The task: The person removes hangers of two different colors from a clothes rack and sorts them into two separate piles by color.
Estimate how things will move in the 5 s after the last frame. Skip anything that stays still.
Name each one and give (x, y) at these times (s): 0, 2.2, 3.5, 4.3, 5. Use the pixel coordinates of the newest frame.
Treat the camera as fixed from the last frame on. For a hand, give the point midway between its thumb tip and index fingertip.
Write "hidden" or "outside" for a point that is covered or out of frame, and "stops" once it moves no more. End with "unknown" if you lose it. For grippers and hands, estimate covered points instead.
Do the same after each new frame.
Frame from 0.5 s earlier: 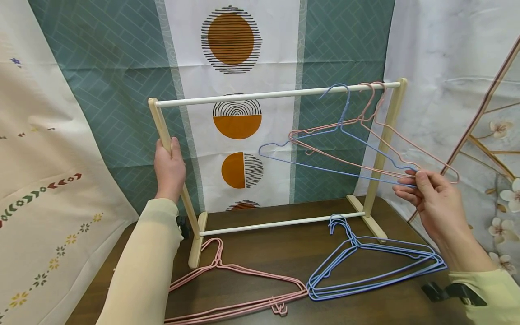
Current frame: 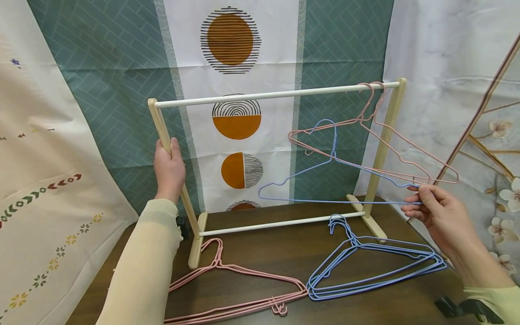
blue wire hanger: (337, 181) hidden hidden (371, 265) (371, 265)

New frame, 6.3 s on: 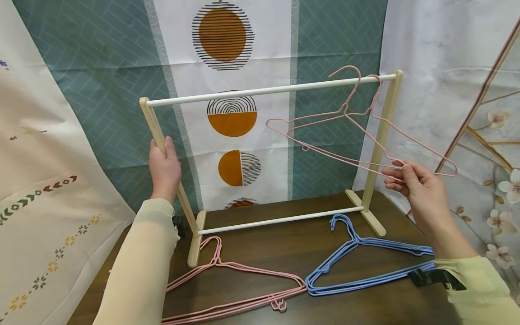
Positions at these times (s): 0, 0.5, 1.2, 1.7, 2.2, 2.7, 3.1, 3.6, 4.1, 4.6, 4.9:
pink notched wire hanger: (340, 139) (311, 163) (256, 226) (232, 266) (222, 282) (225, 279) (224, 282) stops
right hand: (395, 163) (369, 182) (318, 220) (290, 253) (278, 272) (277, 274) (275, 275) (272, 273) (280, 262) (326, 201) (374, 175)

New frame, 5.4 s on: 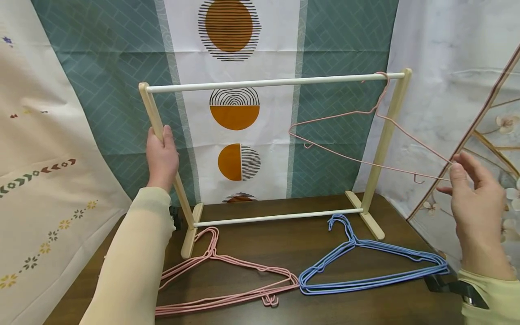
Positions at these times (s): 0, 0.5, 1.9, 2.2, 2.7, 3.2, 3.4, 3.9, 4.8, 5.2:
pink wire hanger with small hooks: (374, 141) (370, 140) (349, 142) (356, 132) (328, 142) (280, 185) (262, 201) (229, 251) (220, 270) (219, 274)
right hand: (455, 159) (453, 163) (410, 178) (415, 174) (405, 177) (357, 196) (338, 206) (297, 239) (279, 260) (276, 266)

